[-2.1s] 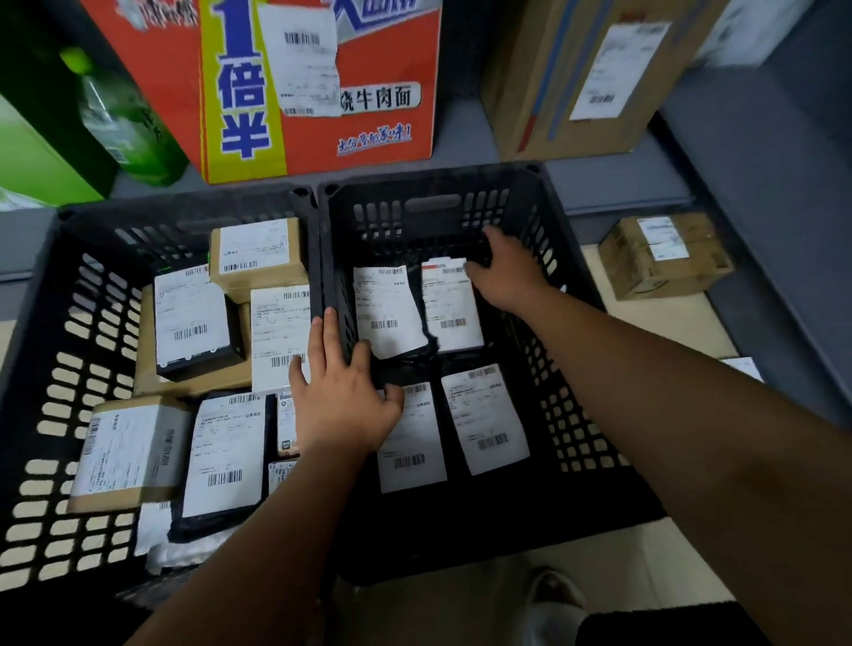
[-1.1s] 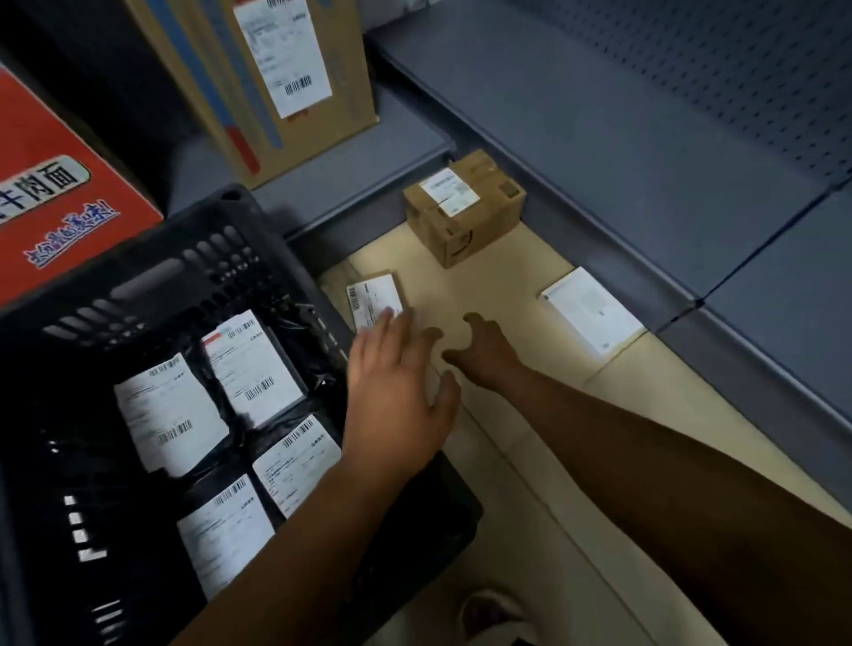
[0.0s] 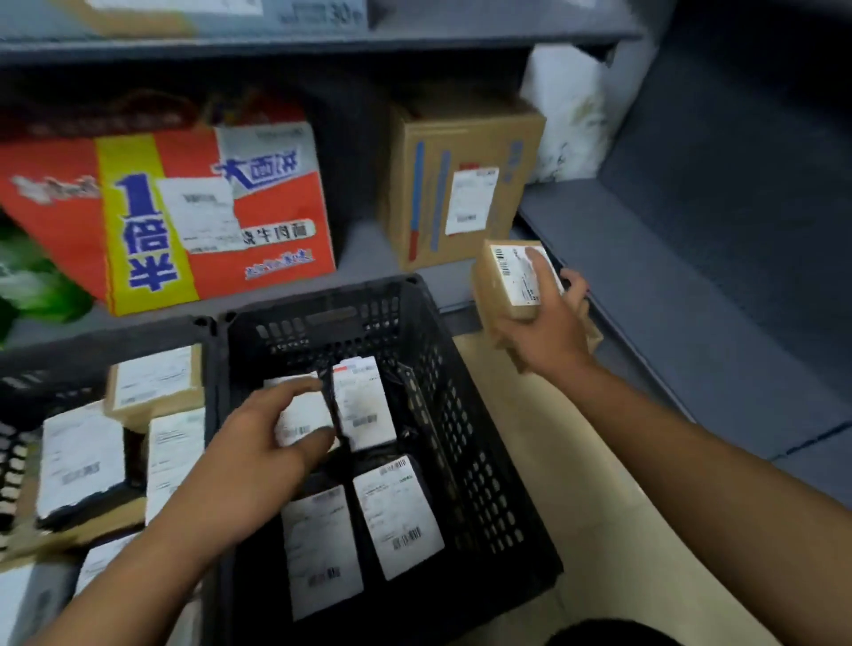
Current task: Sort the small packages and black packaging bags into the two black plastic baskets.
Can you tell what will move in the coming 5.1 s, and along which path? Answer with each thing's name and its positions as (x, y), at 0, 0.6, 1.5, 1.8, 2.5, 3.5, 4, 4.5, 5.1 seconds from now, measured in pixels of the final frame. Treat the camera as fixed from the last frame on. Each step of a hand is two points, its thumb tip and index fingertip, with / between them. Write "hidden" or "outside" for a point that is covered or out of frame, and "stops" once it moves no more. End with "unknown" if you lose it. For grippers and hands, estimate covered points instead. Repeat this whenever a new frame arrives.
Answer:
small brown cardboard box with white label: (514, 282) (167, 373) (193, 500) (97, 574) (119, 582) (121, 594) (112, 608) (143, 579) (128, 585)
left hand: (334, 434)/(336, 390) (193, 414)/(156, 367) (66, 514)/(108, 411) (67, 584)/(136, 468) (102, 603)/(128, 506) (121, 555)/(109, 546) (119, 576)/(134, 556) (115, 563)/(106, 526) (136, 470)/(123, 427)
right hand: (497, 323)/(530, 253) (145, 474)/(205, 319) (222, 491)/(250, 414) (153, 552)/(196, 444) (174, 534)/(203, 471) (169, 550)/(202, 485) (166, 555)/(199, 488) (176, 550)/(210, 485) (210, 541)/(235, 447)

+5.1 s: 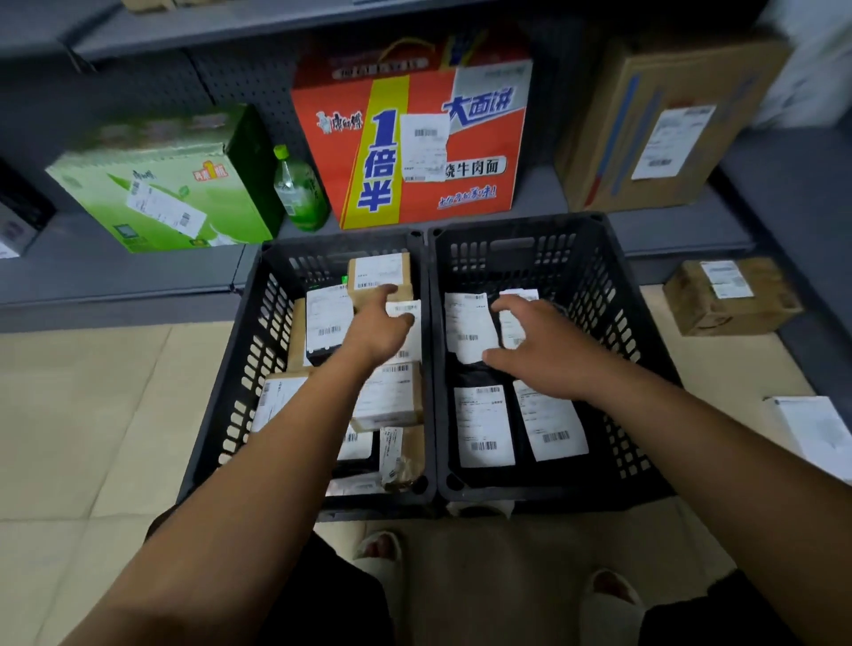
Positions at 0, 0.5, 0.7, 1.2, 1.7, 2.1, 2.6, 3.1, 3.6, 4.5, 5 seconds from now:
flat white box: (815, 434) (815, 434) (815, 434) (815, 434) (818, 425) (772, 451) (822, 461) (659, 303) (438, 375) (44, 445) (255, 378)
left hand: (407, 312)/(395, 286) (642, 366)/(633, 318) (779, 407)/(778, 353) (775, 462)/(787, 437) (798, 472)/(782, 450) (788, 472)/(777, 449) (795, 476)/(793, 457) (453, 380)/(471, 373) (398, 424)/(391, 412) (41, 483)/(8, 473) (234, 391)/(225, 377)
right hand: (482, 348)/(490, 300) (751, 322)/(747, 293) outside (811, 524)/(840, 516) (797, 458)/outside (749, 489)/(794, 466) outside/(810, 484) (781, 301)/(677, 318) (516, 424)/(442, 408) (453, 605)/(441, 599) (400, 403)/(434, 363)

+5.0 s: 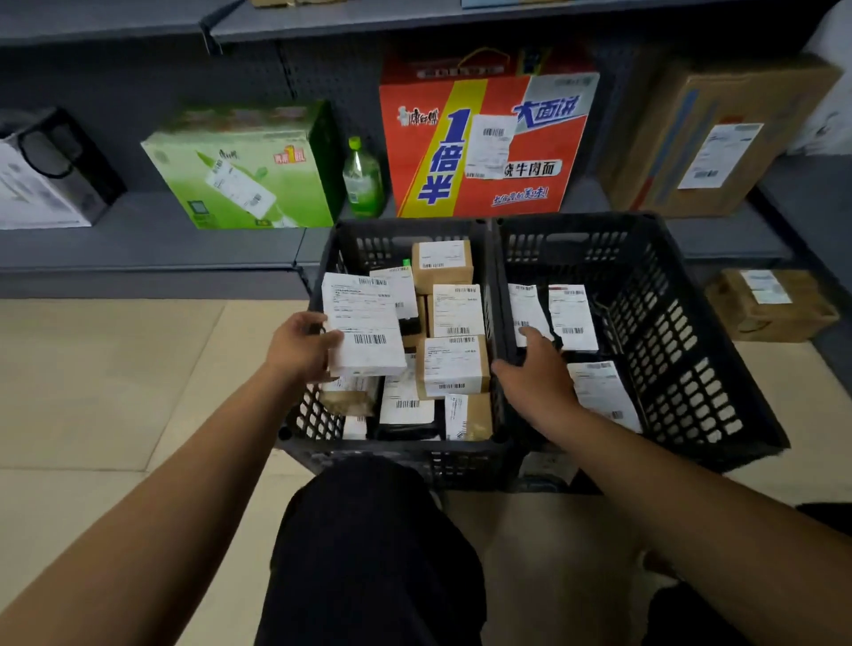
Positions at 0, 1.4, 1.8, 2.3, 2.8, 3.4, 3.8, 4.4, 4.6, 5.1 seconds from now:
flat white box: (362, 324) (461, 305) stops
brown SF cardboard box: (769, 304) (769, 304) (769, 304) (769, 304) (769, 304) (769, 304) (769, 304) (769, 304) (763, 306) (763, 333)
black wrapped box with white label: (398, 293) (393, 292) (369, 297) stops
left hand: (340, 335)/(330, 324) (427, 318)/(399, 301) (398, 326)/(380, 301) (397, 323)/(377, 295) (513, 273)/(498, 265) outside/(819, 407) (830, 405)/(836, 403) (738, 327)/(719, 321) (741, 323)/(721, 320) (743, 320)/(721, 324)
right hand: (494, 354)/(520, 323) (476, 351)/(506, 323) (477, 349)/(507, 321) (477, 352)/(507, 323) (589, 313)/(588, 310) outside outside (751, 350)/(785, 343) (740, 331)/(764, 306) (777, 352)/(779, 342)

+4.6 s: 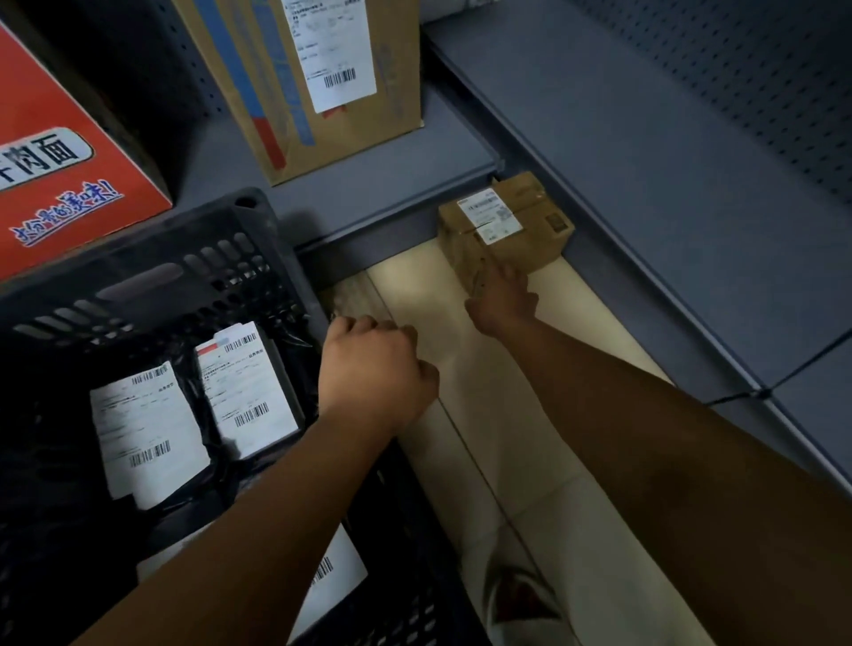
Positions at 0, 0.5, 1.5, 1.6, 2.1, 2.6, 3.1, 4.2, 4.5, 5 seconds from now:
brown SF cardboard box: (505, 229) (517, 261) (562, 408) (566, 428) (526, 379) outside outside (132, 473) (241, 498) (153, 401)
left hand: (425, 353)/(409, 345) (424, 350)/(408, 353) (430, 353)/(404, 359) (436, 357)/(415, 354) (199, 523)/(220, 440) unknown
right hand: (471, 303)/(488, 253) (519, 313)/(520, 294) (533, 482)/(613, 412) (555, 506)/(621, 434) outside/(663, 414) unknown

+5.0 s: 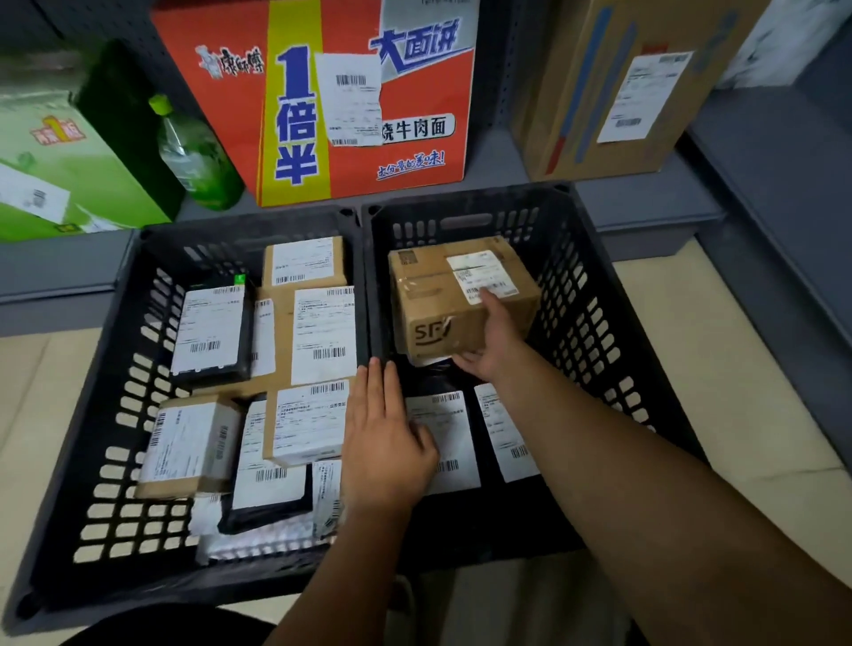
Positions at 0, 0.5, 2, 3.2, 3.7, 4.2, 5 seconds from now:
left hand: (418, 415)/(383, 354) (417, 423)/(396, 373) (299, 457)/(289, 431) (276, 331)/(278, 341) (252, 389)/(261, 387) (272, 500)/(260, 481) (291, 504)/(310, 491)
right hand: (470, 287)/(477, 321) (450, 318)/(451, 322) (309, 484)/(353, 417) (318, 480)/(356, 419) (321, 478)/(359, 420) (318, 479)/(358, 425) (309, 483)/(356, 428)

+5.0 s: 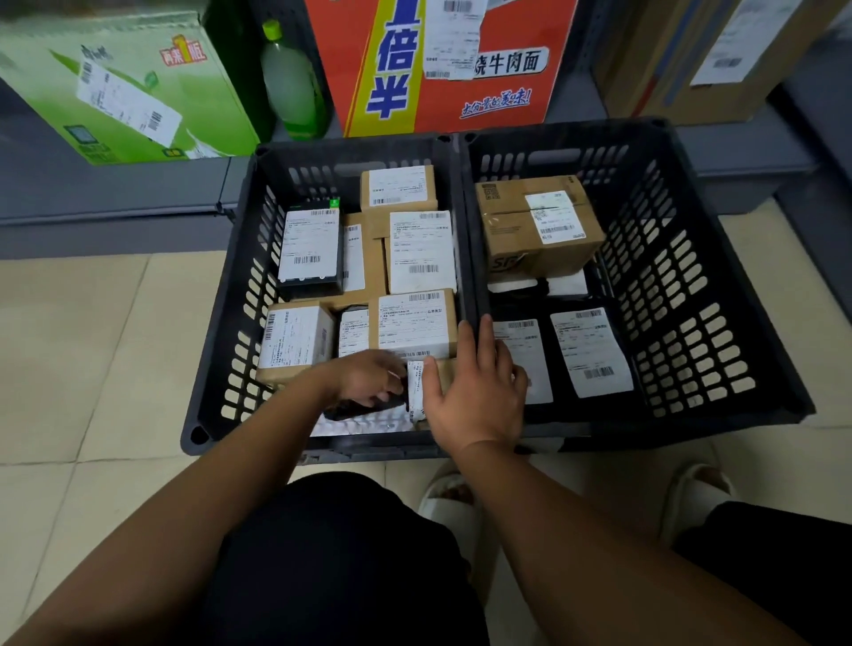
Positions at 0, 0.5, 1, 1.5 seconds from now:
left hand: (396, 391)/(409, 384) (524, 303)/(524, 288) (560, 251)/(540, 252) (558, 220)/(527, 229)
right hand: (430, 360)/(465, 323) (595, 353)/(618, 339) (603, 235)/(608, 242) (615, 201)/(591, 218)

